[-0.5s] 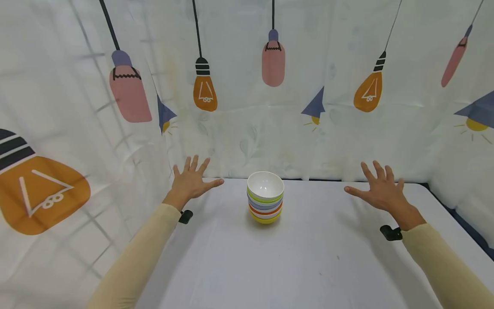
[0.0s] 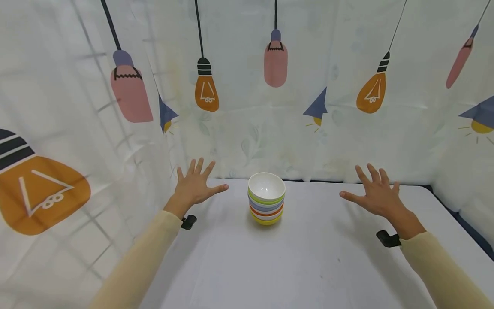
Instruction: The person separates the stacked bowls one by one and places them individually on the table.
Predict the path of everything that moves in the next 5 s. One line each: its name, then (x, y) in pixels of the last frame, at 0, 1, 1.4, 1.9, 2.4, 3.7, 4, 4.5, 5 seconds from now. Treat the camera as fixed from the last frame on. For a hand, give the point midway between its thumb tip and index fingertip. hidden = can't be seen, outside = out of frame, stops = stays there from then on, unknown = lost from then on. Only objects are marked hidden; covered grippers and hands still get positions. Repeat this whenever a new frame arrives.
cream-white bowl: (266, 186) (266, 186) (266, 186) (266, 185) (267, 185) (286, 177) (294, 176) (307, 176) (318, 180)
right hand: (346, 181) (294, 192) (272, 191) (263, 188) (262, 188) (280, 179) (289, 178) (302, 177) (313, 181)

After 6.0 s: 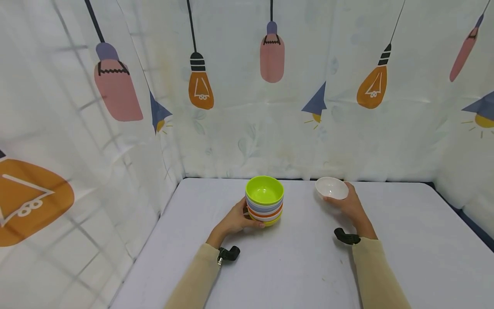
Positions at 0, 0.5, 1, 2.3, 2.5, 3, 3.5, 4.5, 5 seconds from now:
cream-white bowl: (331, 189) (339, 189) (348, 187) (358, 186) stops
right hand: (329, 191) (337, 190) (346, 190) (359, 189) (360, 189) (359, 189) (369, 186) (302, 178) (278, 189)

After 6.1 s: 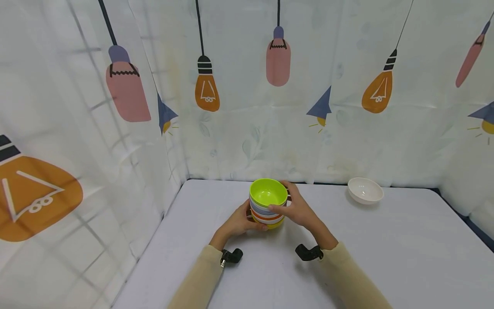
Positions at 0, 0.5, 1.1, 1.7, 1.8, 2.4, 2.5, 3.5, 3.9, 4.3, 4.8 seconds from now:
lime green bowl: (269, 192) (269, 192) (269, 192) (274, 186) (279, 183) (295, 176) (297, 176) (320, 179) (321, 185) (323, 190) (325, 192)
right hand: (265, 194) (264, 195) (264, 194) (269, 188) (273, 186) (290, 179) (292, 178) (317, 180) (318, 185) (320, 191) (322, 194)

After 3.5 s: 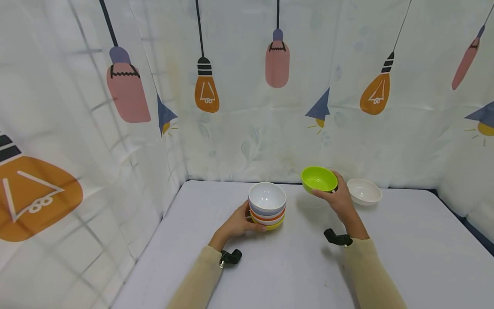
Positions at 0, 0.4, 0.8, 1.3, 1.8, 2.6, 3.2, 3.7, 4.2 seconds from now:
lime green bowl: (319, 180) (320, 186) (321, 191) (323, 193) (326, 192) stops
right hand: (315, 181) (317, 186) (318, 192) (320, 195) (323, 194) (325, 194) (325, 194) (326, 194) (325, 189)

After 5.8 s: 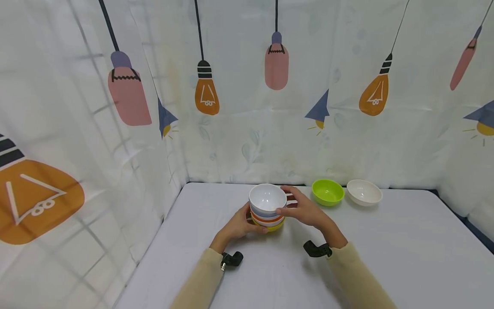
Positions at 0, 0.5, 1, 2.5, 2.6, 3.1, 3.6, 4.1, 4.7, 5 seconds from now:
bright white bowl: (268, 198) (268, 198) (267, 198) (268, 196) (268, 196) (273, 189) (286, 182) (296, 179) (298, 184) (298, 186)
right hand: (270, 200) (268, 200) (266, 198) (262, 198) (263, 197) (268, 192) (282, 184) (291, 182) (293, 186) (294, 189)

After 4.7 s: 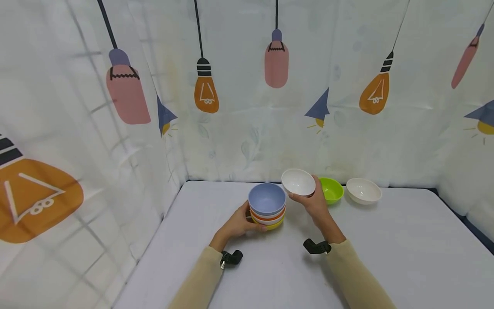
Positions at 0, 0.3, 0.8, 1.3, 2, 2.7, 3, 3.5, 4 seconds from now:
bright white bowl: (298, 183) (298, 185) (297, 189) (295, 193) (294, 193) (292, 190) stops
right hand: (293, 185) (293, 187) (292, 191) (289, 196) (288, 196) (287, 193) stops

